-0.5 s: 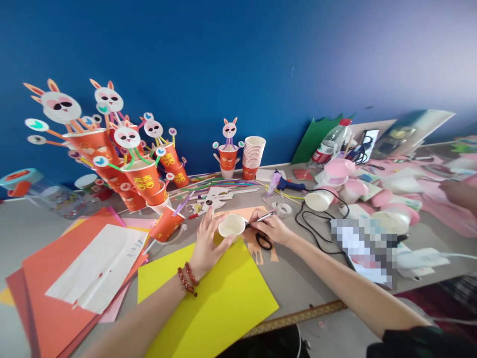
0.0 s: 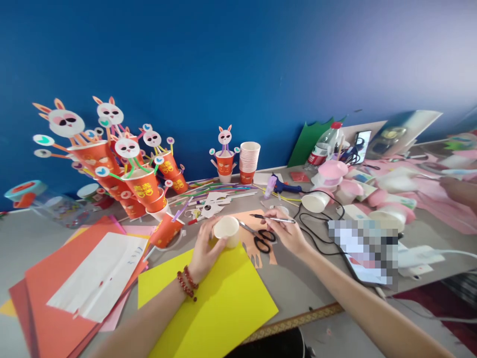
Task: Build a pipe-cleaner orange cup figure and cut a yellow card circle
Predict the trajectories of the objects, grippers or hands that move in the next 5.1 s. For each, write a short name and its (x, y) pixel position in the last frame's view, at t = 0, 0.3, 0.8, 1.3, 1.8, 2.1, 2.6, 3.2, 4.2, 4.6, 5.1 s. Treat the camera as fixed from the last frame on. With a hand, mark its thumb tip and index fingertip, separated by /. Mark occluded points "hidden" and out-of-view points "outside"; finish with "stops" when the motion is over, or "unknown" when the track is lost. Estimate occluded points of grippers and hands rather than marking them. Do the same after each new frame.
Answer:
white paper cup: (227, 232) (211, 214) (240, 200) stops
pen: (273, 219) (269, 227) (274, 227) (274, 225) (268, 233) (264, 212) (256, 201) stops
black-handled scissors: (258, 236) (258, 236) (258, 236) (258, 236) (258, 236) (258, 236) (258, 236) (261, 234) (243, 245) stops
left hand: (224, 235)/(221, 218) (210, 216)/(204, 204) (243, 202)/(237, 189) (229, 216)/(230, 207) (220, 263)/(219, 241) (221, 263)/(219, 242) (217, 261)/(215, 236) (208, 244)/(209, 240) stops
right hand: (269, 220)/(264, 219) (265, 228)/(258, 224) (270, 226)/(263, 221) (275, 227)/(263, 221) (259, 230)/(258, 233) (261, 222)/(253, 219) (266, 214)/(258, 212) (264, 234)/(268, 237) (244, 251)/(251, 254) stops

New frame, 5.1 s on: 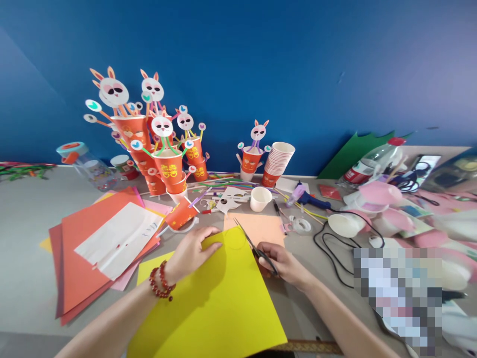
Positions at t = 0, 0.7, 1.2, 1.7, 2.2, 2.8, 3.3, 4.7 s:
black-handled scissors: (257, 251) (258, 252) (258, 251) (258, 251) (259, 251) (263, 254) (274, 263) (281, 273)
yellow card sheet: (210, 295) (210, 297) (210, 297) (211, 297) (211, 298) (210, 300) (209, 307) (199, 317)
left hand: (220, 242)/(222, 235) (220, 243)/(223, 237) (220, 243)/(222, 236) (220, 243)/(222, 235) (220, 244)/(222, 236) (221, 246)/(224, 237) (223, 253)/(228, 242) (223, 265)/(231, 251)
right hand: (257, 257)/(264, 262) (259, 260)/(265, 263) (259, 258)/(267, 264) (259, 257)/(266, 264) (261, 259)/(269, 264) (265, 263)/(274, 266) (276, 273)/(285, 276) (284, 290)/(301, 286)

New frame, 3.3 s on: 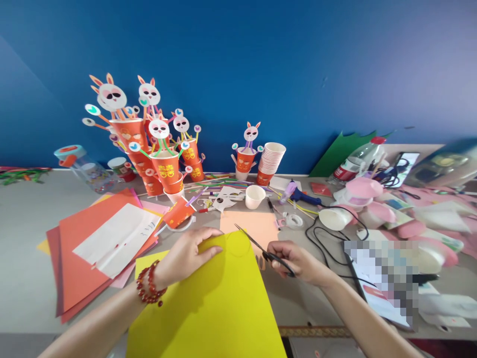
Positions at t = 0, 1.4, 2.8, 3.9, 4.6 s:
black-handled scissors: (267, 255) (274, 265) (278, 268) (273, 236) (339, 238)
yellow card sheet: (206, 298) (197, 309) (189, 315) (188, 310) (270, 288)
left hand: (220, 246)/(224, 237) (219, 256)/(227, 244) (221, 261)/(228, 245) (230, 260)/(237, 248) (197, 234)/(204, 231)
right hand: (268, 262)/(277, 266) (277, 279)/(292, 275) (281, 281)/(296, 277) (267, 255)/(265, 245) (315, 257)/(313, 243)

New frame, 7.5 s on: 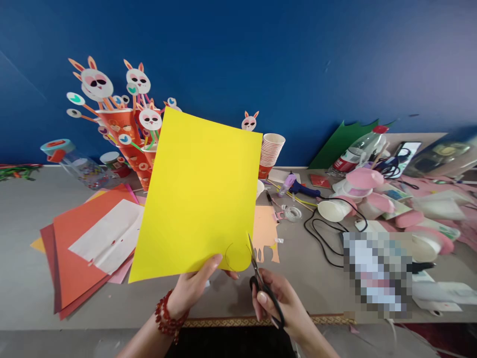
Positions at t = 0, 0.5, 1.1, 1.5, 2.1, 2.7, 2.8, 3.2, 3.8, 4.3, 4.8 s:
yellow card sheet: (202, 197) (202, 197) (201, 197) (201, 197) (202, 195) (205, 195) (206, 195) (207, 195) (209, 193) stops
left hand: (219, 254)/(236, 276) (221, 255)/(237, 274) (220, 255)/(237, 275) (221, 255)/(239, 275) (220, 256)/(239, 276) (219, 259)/(236, 282) (219, 258)/(236, 281) (218, 258)/(235, 282) (218, 257)/(234, 283) (217, 256)/(234, 283) (217, 258)/(232, 287)
right hand: (256, 293)/(257, 297) (255, 291)/(258, 295) (257, 291)/(260, 297) (258, 292)/(262, 298) (260, 294)/(269, 299) (259, 301)/(276, 299) (259, 301)/(277, 299) (259, 303)/(275, 300) (260, 302)/(278, 298) (260, 304)/(282, 298) (261, 310)/(282, 295)

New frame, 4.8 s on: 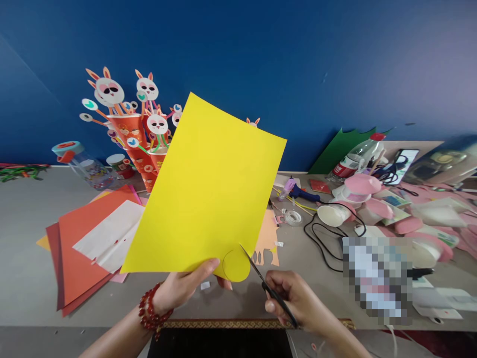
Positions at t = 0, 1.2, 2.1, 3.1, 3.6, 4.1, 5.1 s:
yellow card sheet: (212, 192) (217, 195) (220, 196) (226, 196) (230, 196) (235, 195) (247, 195)
left hand: (219, 258)/(233, 287) (218, 261)/(231, 290) (216, 262)/(229, 285) (216, 263)/(227, 278) (216, 262)/(226, 280) stops
right hand: (260, 310)/(282, 296) (261, 302)/(275, 294) (257, 305)/(278, 295) (257, 305)/(284, 294) (258, 308)/(285, 292) (260, 308)/(288, 292) (263, 310)/(292, 291)

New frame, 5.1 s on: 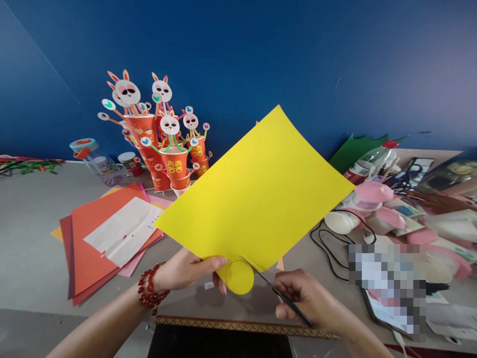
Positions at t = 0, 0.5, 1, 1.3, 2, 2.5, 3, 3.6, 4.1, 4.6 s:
yellow card sheet: (256, 197) (256, 200) (263, 201) (265, 206) (266, 209) (270, 210) (270, 210) (272, 211) (284, 215) (290, 216)
left hand: (226, 259)/(231, 282) (228, 260)/(232, 279) (229, 257)/(232, 279) (230, 257)/(233, 274) (231, 259)/(234, 270) (233, 258)/(236, 266) (233, 257)/(241, 256) (234, 258)/(241, 259) (235, 245)/(233, 258) (237, 243)/(241, 246)
right hand: (268, 313)/(298, 297) (266, 314)/(293, 297) (269, 313)/(296, 297) (270, 312)/(296, 296) (270, 313)/(296, 297) (270, 315)/(294, 298) (271, 311)/(294, 295) (270, 309)/(294, 295) (264, 309)/(291, 298) (263, 304)/(289, 300)

